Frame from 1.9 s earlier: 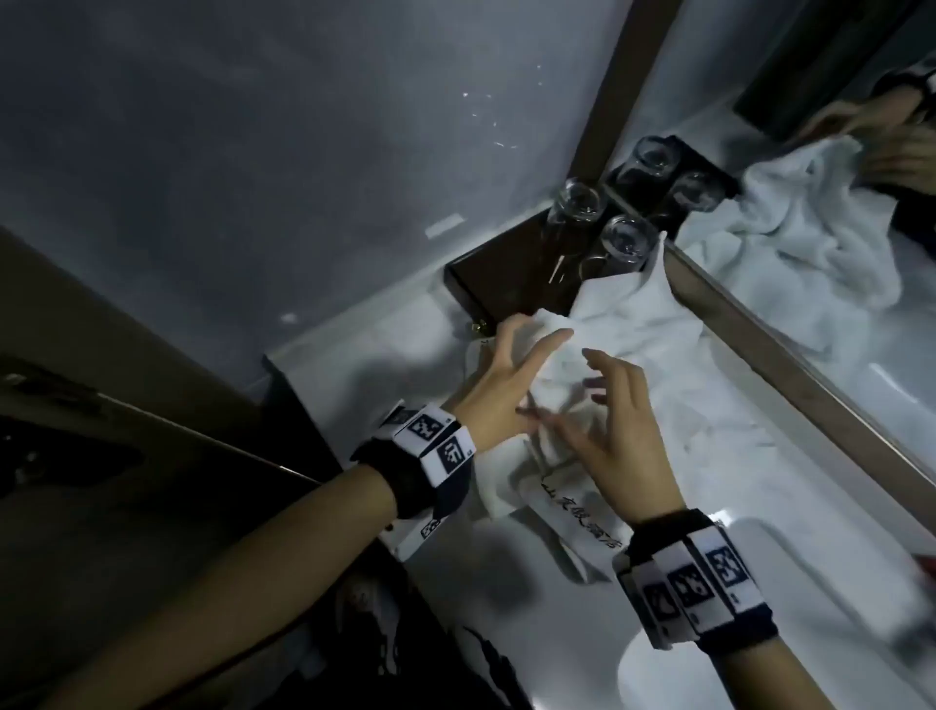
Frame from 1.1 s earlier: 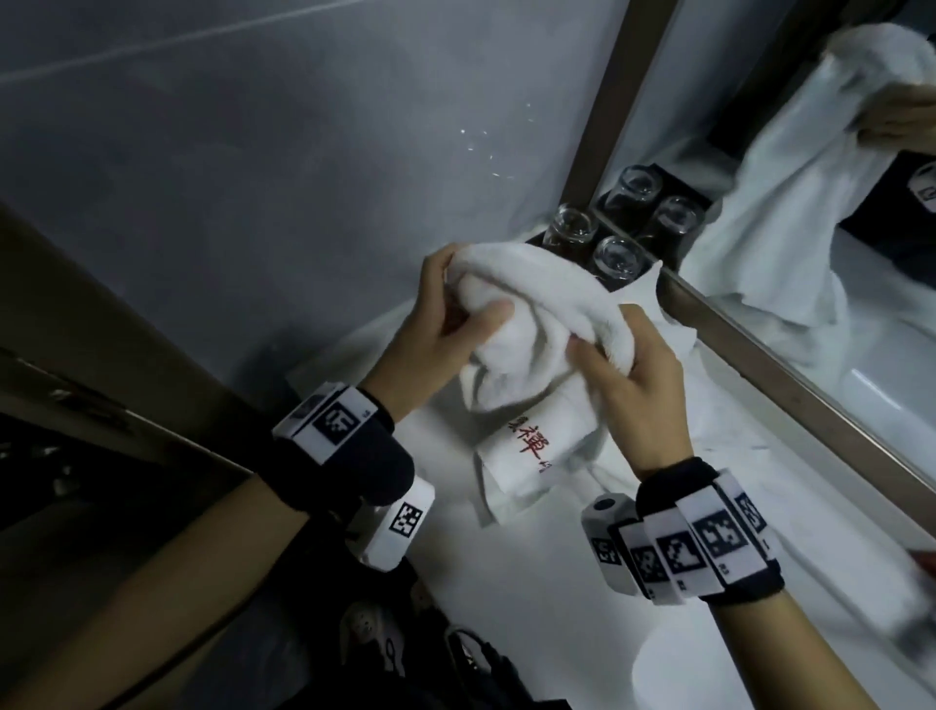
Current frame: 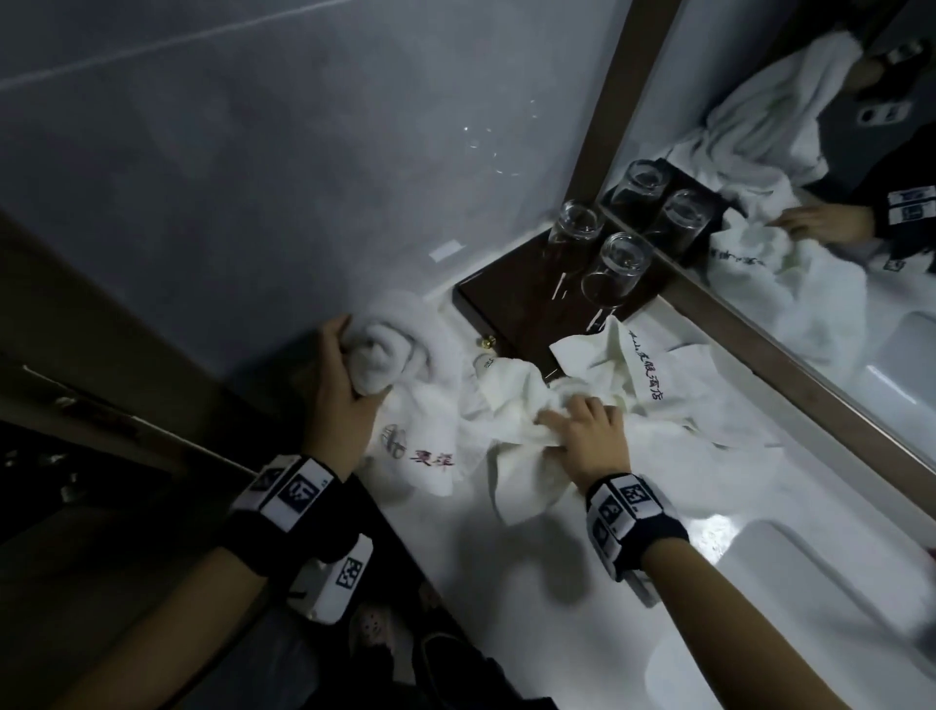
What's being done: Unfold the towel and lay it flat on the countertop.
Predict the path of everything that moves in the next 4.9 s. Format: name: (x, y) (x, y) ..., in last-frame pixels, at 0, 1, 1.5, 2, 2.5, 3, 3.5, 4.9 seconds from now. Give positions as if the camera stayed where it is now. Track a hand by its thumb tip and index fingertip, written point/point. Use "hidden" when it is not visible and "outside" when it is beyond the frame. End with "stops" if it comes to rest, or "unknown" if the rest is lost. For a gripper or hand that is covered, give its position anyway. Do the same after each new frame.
white towel with red logo: (409, 388) (452, 448) (416, 418) (453, 418) (458, 444) (457, 421) (464, 381) (466, 393)
white towel with dark lettering: (629, 425) (665, 445) stops
left hand: (406, 370)/(369, 325) (470, 457)/(440, 351) (375, 351)/(393, 351) (429, 389)/(426, 355) (449, 422)/(473, 415) (470, 407)/(461, 365) (345, 328)/(381, 257) (367, 369)/(361, 389)
right hand: (550, 439)/(534, 408) (474, 379)/(443, 327) (438, 458)/(449, 390) (510, 310)/(467, 323) (506, 388)/(498, 370) (472, 419)/(465, 406) (538, 315)/(575, 252) (496, 461)/(523, 435)

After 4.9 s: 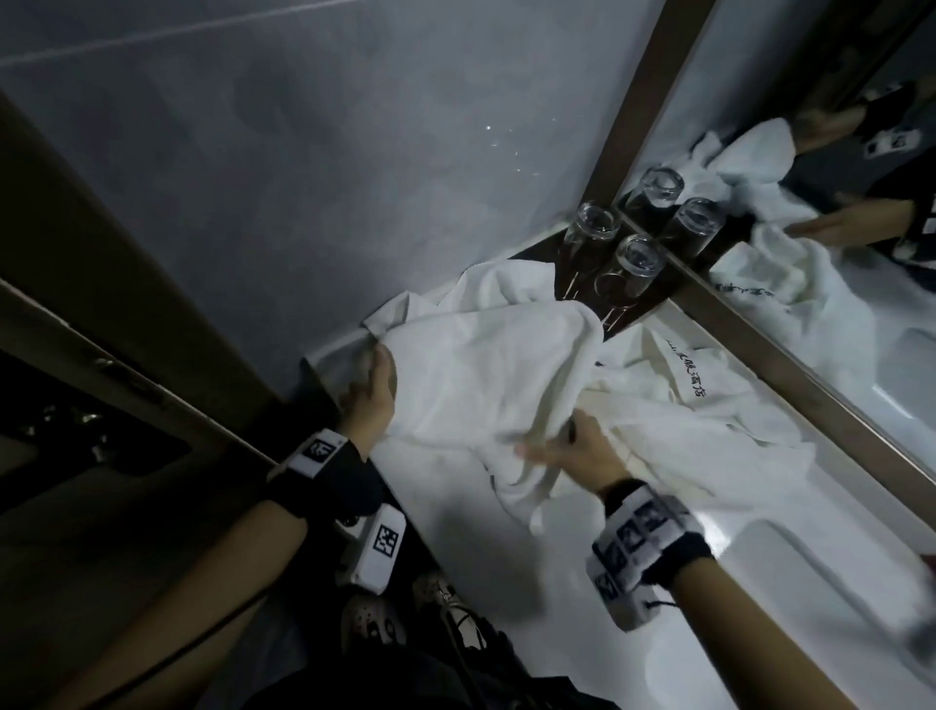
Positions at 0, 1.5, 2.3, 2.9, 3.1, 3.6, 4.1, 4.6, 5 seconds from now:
white towel with red logo: (483, 381) (471, 391) (475, 389) (467, 385) (467, 407) (461, 485) (480, 537) (485, 514) (479, 563)
left hand: (388, 352)/(379, 374) (461, 443)/(488, 439) (393, 419)/(394, 382) (474, 476)/(469, 459) (440, 470)/(431, 476) (382, 603)/(389, 561) (406, 594)/(411, 563) (411, 621)/(428, 602) (414, 619)/(398, 645)
right hand: (511, 447)/(536, 425) (488, 452)/(472, 419) (506, 490)/(493, 449) (479, 448)/(484, 442) (486, 544)/(486, 461) (571, 535)/(584, 532) (603, 616)/(586, 551) (619, 520)/(609, 514) (606, 564)/(630, 587)

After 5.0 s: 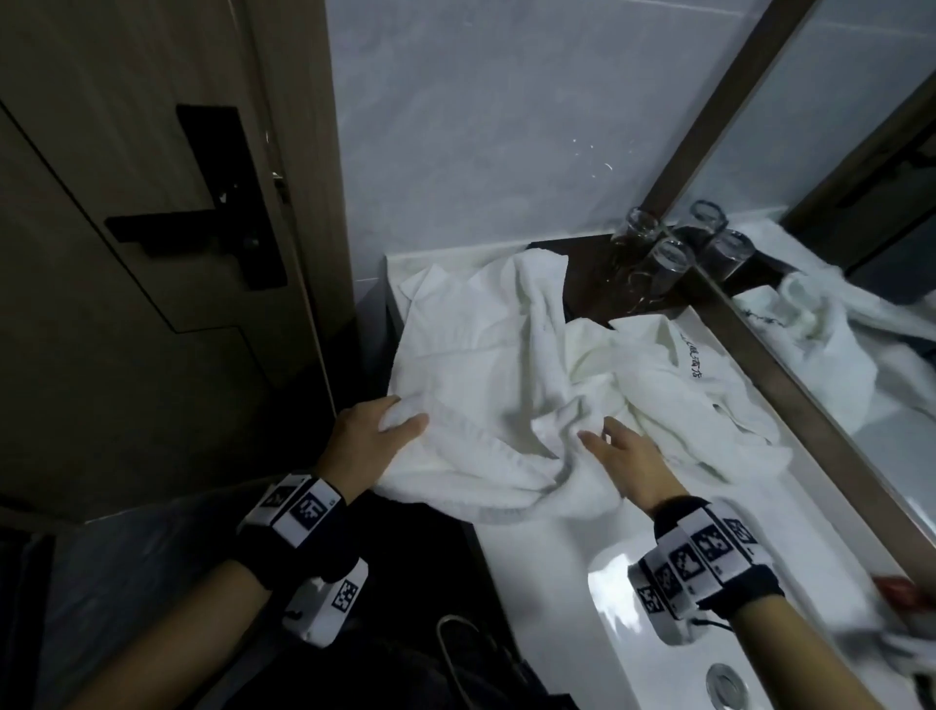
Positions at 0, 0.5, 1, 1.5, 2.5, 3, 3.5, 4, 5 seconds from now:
white towel with red logo: (483, 395) (485, 400) (491, 362) (492, 373) (498, 356) (509, 326) (486, 347) (487, 331) (490, 344)
left hand: (424, 413)/(405, 434) (419, 343)/(392, 374) (416, 273)/(416, 282) (457, 285)/(458, 296) (449, 287)/(444, 270) (439, 246)/(443, 231) (422, 240)/(428, 229) (452, 240)/(462, 231) (442, 234)/(474, 227)
right hand: (580, 433)/(595, 454) (569, 377)/(581, 382) (585, 307)/(575, 289) (481, 295)/(477, 272) (568, 267)/(571, 255) (425, 341)/(409, 303) (496, 283)/(489, 270) (475, 233)/(481, 231) (508, 308)/(481, 274)

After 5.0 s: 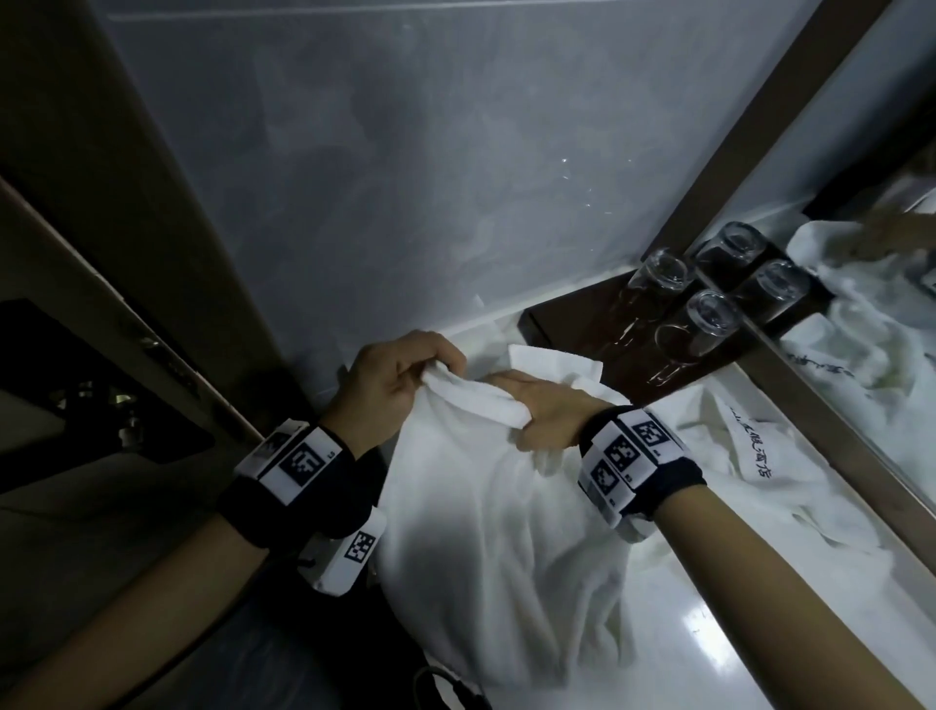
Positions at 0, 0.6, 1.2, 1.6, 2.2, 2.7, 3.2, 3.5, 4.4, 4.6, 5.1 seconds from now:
white towel with red logo: (505, 520) (488, 495) (516, 516) (513, 506) (520, 522) (521, 518) (520, 522) (517, 522) (528, 494) (532, 492) (526, 480)
left hand: (415, 377)/(461, 376) (347, 358)/(361, 345) (502, 390)/(514, 393) (429, 401)/(467, 389) (535, 409)/(549, 415) (517, 393)/(526, 410) (517, 398)/(538, 402) (513, 400)/(537, 398) (427, 405)/(430, 396) (428, 404)/(436, 390) (435, 360)/(430, 358)
right hand: (518, 433)/(474, 385) (548, 378)/(558, 387) (515, 424)/(533, 375) (593, 395)/(587, 397) (542, 390)/(544, 380) (563, 388)/(570, 393) (565, 378)/(565, 377) (551, 382)/(538, 379) (688, 338)/(694, 347) (663, 356)/(688, 344) (673, 384)/(691, 372)

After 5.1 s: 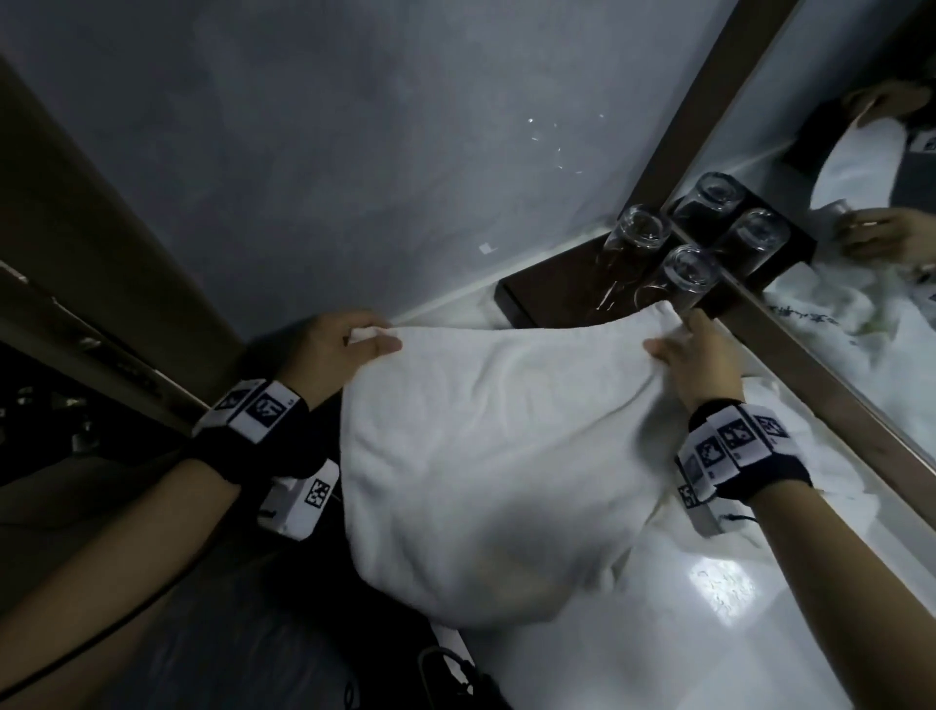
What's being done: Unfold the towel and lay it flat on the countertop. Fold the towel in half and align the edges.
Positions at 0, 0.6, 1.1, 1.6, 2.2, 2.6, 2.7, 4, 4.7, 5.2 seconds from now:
white towel with red logo: (505, 454) (497, 479) (500, 484) (496, 490) (485, 488) (478, 486) (471, 486) (487, 452) (481, 445) (487, 465)
left hand: (401, 339)/(396, 337) (439, 358)/(429, 350) (432, 333)/(445, 328) (445, 367)/(447, 373) (360, 389)/(389, 358) (340, 373)/(357, 377) (335, 374)/(352, 378) (367, 327)/(366, 324) (491, 501)/(516, 454) (499, 584)/(509, 523)
right hand: (651, 345)/(669, 332) (447, 352)/(453, 349) (441, 353)/(438, 334) (433, 363)/(447, 347) (487, 374)/(510, 377) (519, 397)/(544, 394) (537, 391)/(547, 383) (602, 318)/(635, 312) (608, 429)/(632, 425) (584, 583)/(610, 601)

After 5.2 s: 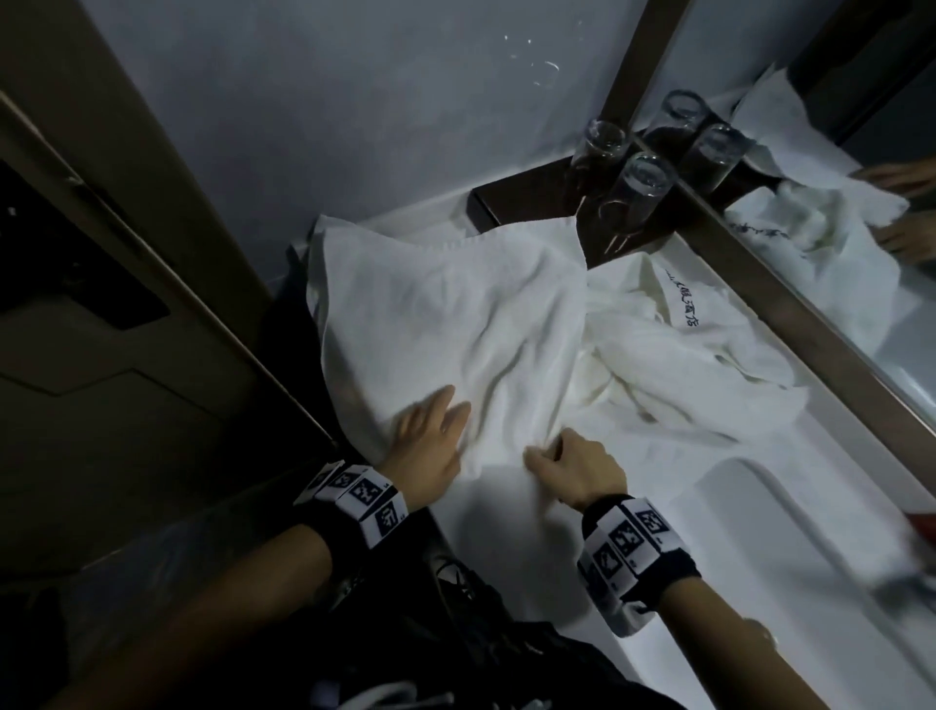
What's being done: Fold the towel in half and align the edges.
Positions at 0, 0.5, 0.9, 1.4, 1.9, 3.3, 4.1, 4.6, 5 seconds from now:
white towel with red logo: (446, 344) (462, 351) (469, 362) (467, 360) (469, 365) (456, 342) (436, 350) (444, 367) (444, 371)
left hand: (454, 448)/(466, 399) (450, 455)/(467, 402) (447, 461)/(467, 404) (445, 464)/(467, 406) (442, 459)/(467, 405) (323, 264)/(319, 268) (332, 243)/(351, 218) (372, 322)/(355, 288) (340, 388)/(337, 373)
right hand: (529, 447)/(552, 461) (596, 428)/(585, 417) (618, 466)/(619, 461) (617, 465)/(617, 463) (657, 489)/(625, 474) (364, 247)/(353, 225) (348, 218)/(356, 220) (365, 202)/(361, 202) (409, 179)/(402, 189)

